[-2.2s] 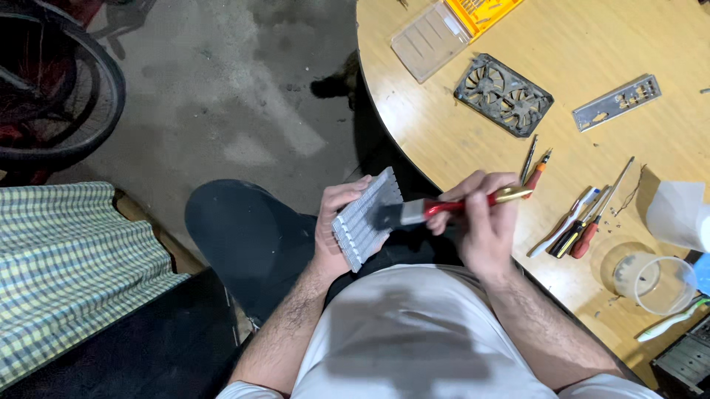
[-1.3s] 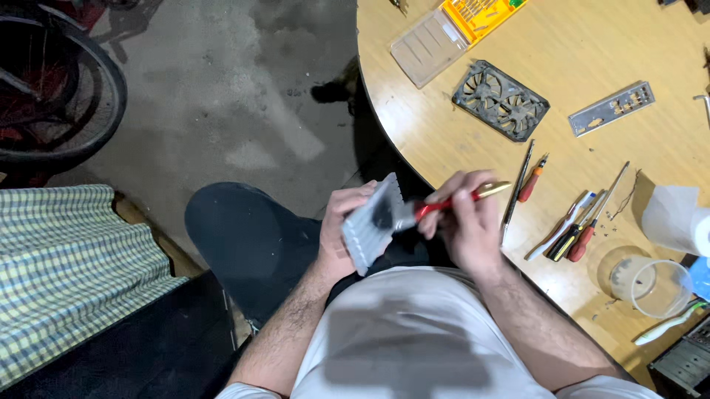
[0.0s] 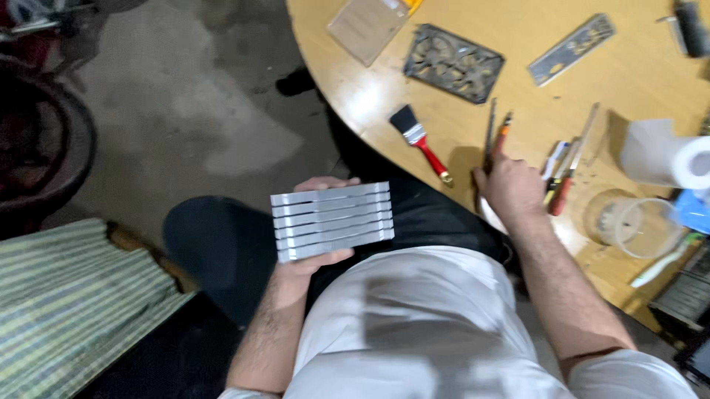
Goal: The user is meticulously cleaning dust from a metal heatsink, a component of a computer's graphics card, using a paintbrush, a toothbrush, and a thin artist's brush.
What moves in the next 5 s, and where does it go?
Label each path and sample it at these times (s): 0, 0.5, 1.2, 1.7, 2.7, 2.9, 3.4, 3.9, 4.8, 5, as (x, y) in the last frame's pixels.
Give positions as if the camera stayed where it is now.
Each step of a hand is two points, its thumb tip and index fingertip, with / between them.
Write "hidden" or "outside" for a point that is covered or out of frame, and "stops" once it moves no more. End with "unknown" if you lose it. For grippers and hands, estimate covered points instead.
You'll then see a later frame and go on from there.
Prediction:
finned metal heatsink: (333, 221) (339, 235) (340, 241) (357, 240) (351, 233) (352, 234) (353, 236) (347, 234) (351, 237) (344, 235)
thin black artist's brush: (488, 150) (494, 156) (472, 235) (465, 206) (462, 213) (463, 234) (464, 229) (474, 229) (468, 218) (480, 194)
left hand: (358, 251)/(325, 189) (359, 262)/(332, 206) (370, 265)/(328, 215) (383, 257)/(350, 216) (377, 249)/(342, 208) (378, 248)/(343, 209) (379, 251)/(343, 211) (376, 249)/(338, 209) (379, 252)/(341, 211) (373, 249)/(332, 211)
right hand: (469, 171)/(495, 174) (499, 169)/(509, 175) (409, 210)/(447, 206) (417, 193)/(439, 193) (403, 191)/(427, 195) (399, 204)/(427, 208) (394, 205)/(420, 210) (406, 203)/(434, 205) (400, 200)/(426, 203) (424, 175)/(444, 178)

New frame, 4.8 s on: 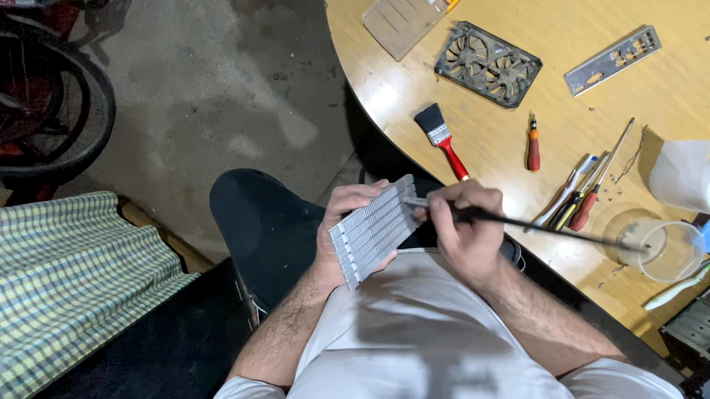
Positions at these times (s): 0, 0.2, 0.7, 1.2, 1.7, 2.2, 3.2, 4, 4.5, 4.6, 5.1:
finned metal heatsink: (375, 232) (367, 229) (366, 229) (365, 226) (352, 222) (326, 210) (352, 230) (353, 228) (357, 231) stops
thin black artist's brush: (524, 224) (538, 200) (528, 189) (536, 192) (505, 158) (433, 153) (493, 200) (485, 188) (480, 223) (473, 216) (484, 243)
left hand: (402, 250)/(368, 205) (395, 246)/(359, 203) (395, 248)/(358, 206) (395, 242)/(358, 200) (385, 246)/(341, 199) (358, 233)/(312, 183) (375, 248)/(344, 205) (381, 243)/(352, 200) stops
right hand: (428, 199)/(454, 204) (455, 176)/(475, 181) (448, 171)/(469, 178) (456, 170)/(474, 180) (476, 154)/(477, 156) (395, 173)/(384, 186) (388, 206)/(427, 198) (397, 179)/(419, 183) (384, 205)/(411, 207) (384, 196)/(407, 196) (390, 206)/(411, 227)

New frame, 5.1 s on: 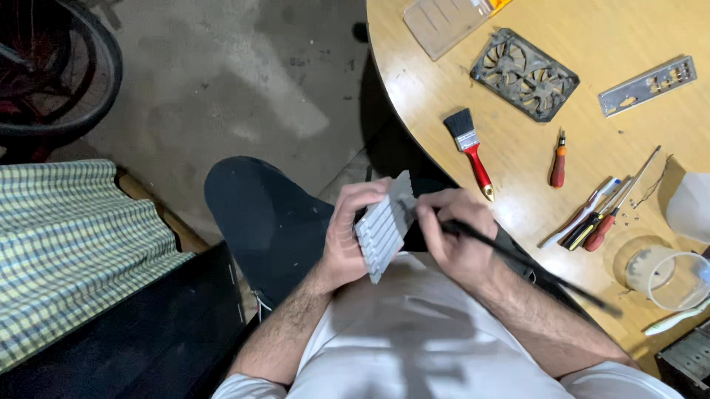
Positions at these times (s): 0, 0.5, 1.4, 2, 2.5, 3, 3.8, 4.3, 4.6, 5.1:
finned metal heatsink: (385, 226) (385, 226) (373, 225) (386, 224) (386, 226) (379, 222) (375, 224) (361, 232) (356, 214) (357, 220)
thin black artist's brush: (510, 254) (505, 217) (549, 194) (526, 214) (520, 200) (528, 185) (521, 170) (543, 231) (539, 238) (528, 272)
left hand: (406, 244)/(384, 197) (407, 245)/(383, 198) (402, 249)/(367, 197) (409, 241)/(385, 201) (411, 241)/(383, 203) (407, 243)/(372, 198) (409, 249)/(373, 197) (366, 273)/(364, 198) (331, 236)/(386, 181) (329, 245)/(381, 199)
right hand: (416, 206)/(435, 230) (420, 187)/(436, 193) (452, 185)/(482, 187) (425, 197)/(454, 201) (435, 183)/(457, 187) (446, 166)/(467, 171) (465, 171)/(489, 172) (458, 233)/(508, 221) (456, 235)/(486, 227) (434, 260)/(456, 255)

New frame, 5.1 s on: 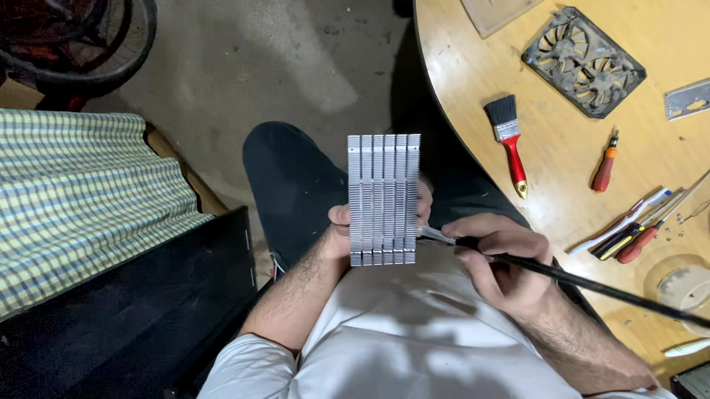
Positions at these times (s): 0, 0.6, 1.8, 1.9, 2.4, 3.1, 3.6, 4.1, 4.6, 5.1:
finned metal heatsink: (383, 199) (392, 200) (365, 186) (367, 186) (385, 192) (358, 172) (379, 187) (371, 186) (350, 179) (374, 194)
thin black artist's brush: (560, 276) (562, 281) (560, 272) (558, 277) (548, 270) (580, 173) (528, 141) (545, 136) (503, 148) (553, 204)
left hand: (350, 222)/(411, 180) (376, 242)/(417, 188) (367, 230)/(416, 170) (370, 231)/(419, 171) (366, 235)/(415, 179) (336, 208)/(382, 154) (359, 221)/(413, 173) (327, 224)/(405, 179) (327, 220)/(395, 176) (347, 223)/(394, 177)
right hand: (457, 251)/(482, 248) (449, 242)/(469, 251) (470, 251)/(479, 264) (470, 254)/(484, 262) (436, 243)/(462, 265) (493, 187)/(506, 190) (460, 179)/(468, 164) (485, 172)/(484, 167) (490, 155)/(467, 184) (470, 209)/(493, 203)

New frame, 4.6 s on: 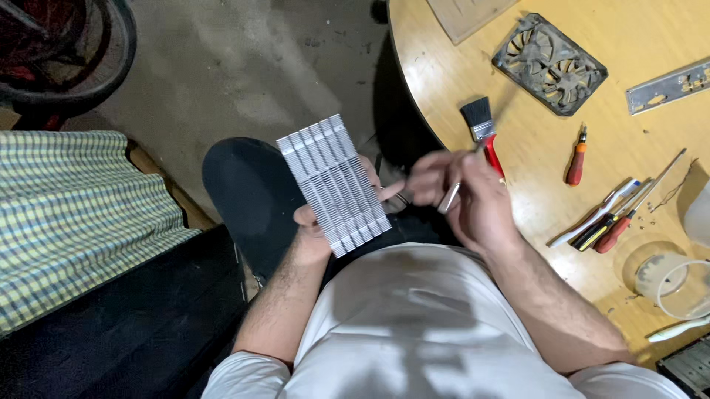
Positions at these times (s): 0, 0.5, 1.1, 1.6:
finned metal heatsink: (334, 185) (358, 199) (375, 199) (348, 200)
thin black artist's brush: (479, 150) (526, 200) (478, 232) (521, 248)
left hand: (314, 226)/(377, 181) (333, 228)/(377, 182) (371, 239)/(389, 173) (349, 241)/(384, 181)
right hand: (468, 157)/(447, 186) (450, 209)/(471, 202) (404, 224)/(422, 222) (428, 244)/(443, 255)

